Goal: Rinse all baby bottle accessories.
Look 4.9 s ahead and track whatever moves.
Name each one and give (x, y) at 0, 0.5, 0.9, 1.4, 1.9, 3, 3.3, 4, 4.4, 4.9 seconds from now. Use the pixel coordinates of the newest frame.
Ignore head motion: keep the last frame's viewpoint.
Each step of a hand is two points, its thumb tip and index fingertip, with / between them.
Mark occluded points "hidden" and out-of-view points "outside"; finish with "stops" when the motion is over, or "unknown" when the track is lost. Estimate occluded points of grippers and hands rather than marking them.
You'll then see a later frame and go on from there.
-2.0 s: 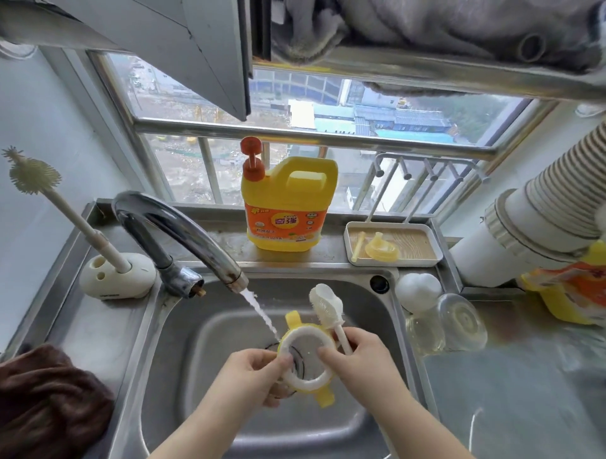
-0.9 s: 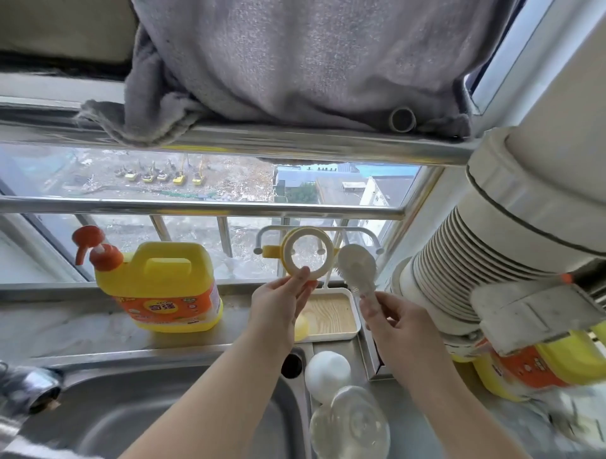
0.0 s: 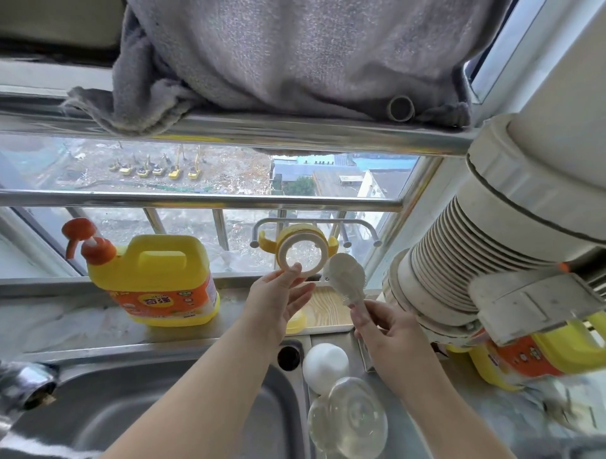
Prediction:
white sponge bottle brush: (360, 309) (392, 379) (398, 440) outside outside outside outside outside outside outside
clear baby bottle: (348, 418) (348, 418) (349, 421) outside outside outside outside outside outside outside
left hand: (302, 265)/(303, 270) (333, 392)/(323, 372) (345, 424)/(337, 396) outside/(186, 451) outside/(83, 458) outside/(78, 457) outside/(72, 448) outside outside outside
right hand: (351, 305)/(348, 323) (370, 380)/(374, 375) (369, 431)/(379, 434) outside outside outside outside outside outside outside

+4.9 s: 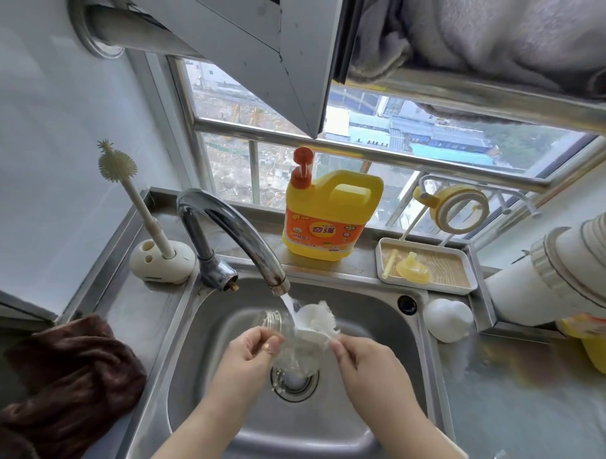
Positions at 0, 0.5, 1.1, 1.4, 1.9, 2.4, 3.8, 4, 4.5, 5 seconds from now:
white sponge bottle brush: (341, 346) (335, 364) (322, 359) (326, 354) (342, 362) (328, 348) (333, 346) (349, 341) (330, 353) (344, 346)
clear baby bottle: (295, 350) (296, 360) (296, 366) (300, 360) (298, 353) (302, 343) (309, 341) (306, 346) (299, 338) (294, 334)
left hand: (277, 336)/(284, 347) (276, 349)/(286, 360) (278, 352)/(294, 364) (289, 338)/(302, 353) (284, 359)/(295, 358) (280, 342)/(294, 345) (286, 336)/(299, 339) (284, 336)/(295, 341) (279, 343)/(288, 346) (268, 333)/(279, 338)
right hand: (332, 335)/(327, 340) (329, 350)/(329, 359) (318, 350)/(317, 357) (321, 345)/(321, 359) (337, 347)/(335, 354) (322, 342)/(320, 351) (327, 340)/(327, 349) (339, 332)/(336, 341) (324, 342)/(329, 361) (337, 344)/(330, 364)

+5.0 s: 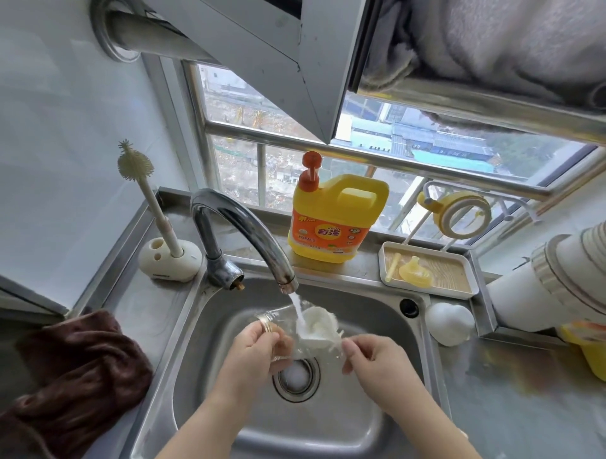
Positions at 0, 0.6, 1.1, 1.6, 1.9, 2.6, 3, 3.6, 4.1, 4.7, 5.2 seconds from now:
white sponge bottle brush: (348, 345) (352, 340) (334, 327) (347, 330) (363, 331) (355, 324) (354, 331) (323, 331) (345, 342) (330, 316) (327, 321)
clear baby bottle: (299, 333) (301, 346) (304, 341) (310, 343) (300, 331) (318, 340) (312, 348) (292, 361) (279, 363) (284, 356) (279, 351)
left hand: (274, 331)/(285, 336) (277, 325)/(282, 341) (292, 325)/(300, 329) (291, 316)/(295, 338) (283, 331)/(295, 333) (306, 327)/(306, 342) (295, 343)/(308, 347) (302, 346)/(289, 329) (298, 381)/(289, 327) (304, 377)/(296, 319) (298, 368)/(295, 314)
right hand: (342, 343)/(334, 363) (337, 333)/(347, 353) (324, 319)/(335, 339) (335, 322)/(344, 340) (350, 320)/(355, 336) (347, 318)/(351, 333) (343, 322)/(351, 340) (279, 375)/(297, 335) (327, 347)/(326, 351) (301, 321)/(331, 306) (308, 320)/(335, 316)

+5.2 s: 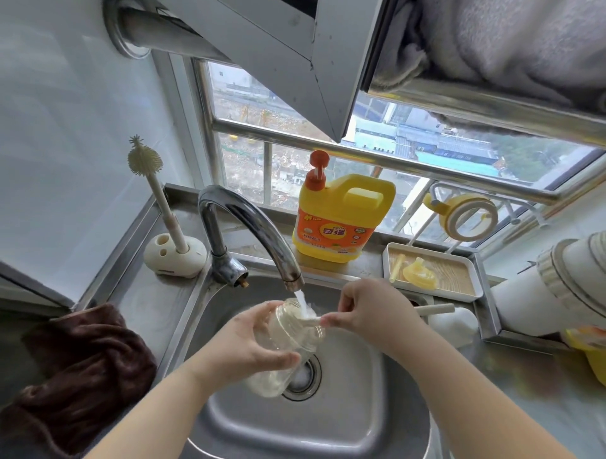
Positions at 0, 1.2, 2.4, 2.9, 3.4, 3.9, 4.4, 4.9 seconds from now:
white sponge bottle brush: (331, 320) (328, 335) (334, 322) (325, 325) (321, 335) (341, 326) (341, 326) (324, 328)
clear baby bottle: (283, 348) (288, 345) (273, 334) (269, 340) (261, 343) (274, 335) (273, 339) (278, 329)
left hand: (302, 365)/(299, 312) (279, 329)/(295, 319) (262, 353)/(265, 306) (259, 356)/(263, 310) (250, 350)/(258, 302) (268, 337)/(275, 321) (268, 352)/(275, 325) (276, 370)/(267, 305)
right hand: (312, 319)/(339, 315) (307, 330)/(323, 331) (322, 313)/(332, 313) (315, 319)/(325, 323) (317, 328)/(328, 333) (334, 320)/(346, 325) (335, 318)/(345, 322) (322, 322)/(331, 332)

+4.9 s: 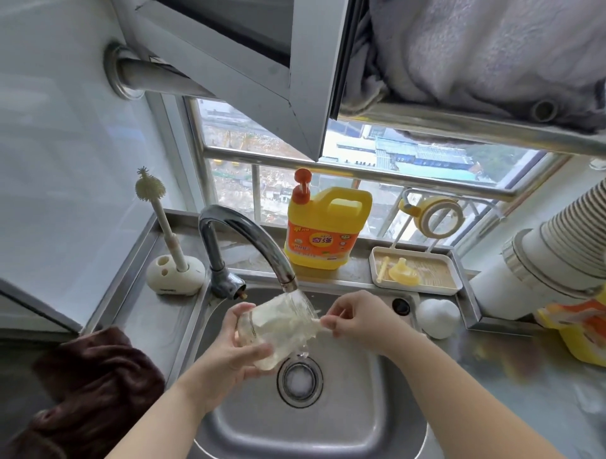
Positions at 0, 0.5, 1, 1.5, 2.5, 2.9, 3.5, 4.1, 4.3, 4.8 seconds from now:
white sponge bottle brush: (320, 325) (321, 327) (334, 315) (349, 312) (312, 328) (318, 334) (338, 318) (308, 321) (310, 326) (338, 318)
left hand: (280, 362)/(267, 310) (269, 303)/(287, 314) (269, 317)/(275, 308) (262, 324)/(265, 305) (275, 376)/(267, 305) (261, 306)/(271, 307) (264, 315)/(264, 304) (275, 323)/(282, 309) (282, 359)/(270, 297) (265, 309)/(277, 309)
right hand: (318, 320)/(326, 327) (316, 327)/(325, 333) (326, 307)/(333, 311) (341, 303)/(347, 307) (306, 325)/(314, 335) (313, 326)/(324, 334) (330, 307)/(338, 312) (309, 313)/(318, 334) (312, 319)/(318, 334) (332, 310)/(338, 314)

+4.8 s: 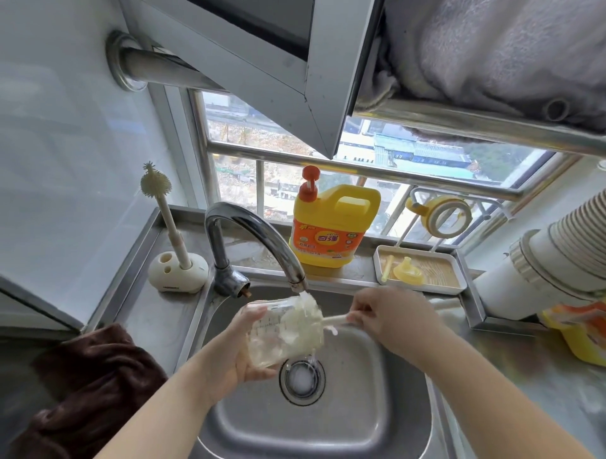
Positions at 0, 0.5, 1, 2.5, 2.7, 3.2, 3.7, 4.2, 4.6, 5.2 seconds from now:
white sponge bottle brush: (347, 319) (341, 321) (322, 314) (337, 326) (320, 326) (321, 335) (344, 338) (331, 345) (319, 330) (335, 327)
clear baby bottle: (283, 330) (279, 327) (287, 319) (281, 327) (281, 327) (282, 330) (277, 339) (282, 334) (292, 326) (290, 340)
left hand: (273, 309)/(284, 309) (270, 308)/(278, 306) (283, 324)/(276, 292) (268, 314)/(269, 295) (269, 319)/(283, 308) (276, 326)/(277, 304) (262, 314)/(267, 308) (271, 311)/(277, 301) (291, 335)/(288, 303) (278, 330)/(284, 314)
right hand: (341, 310)/(347, 315) (335, 310)/(340, 316) (318, 305)/(328, 324) (334, 319)/(342, 330) (322, 314)/(334, 338) (317, 327)/(328, 343) (341, 329)/(346, 333) (327, 339)/(333, 344) (324, 322)/(325, 338) (331, 315)/(334, 314)

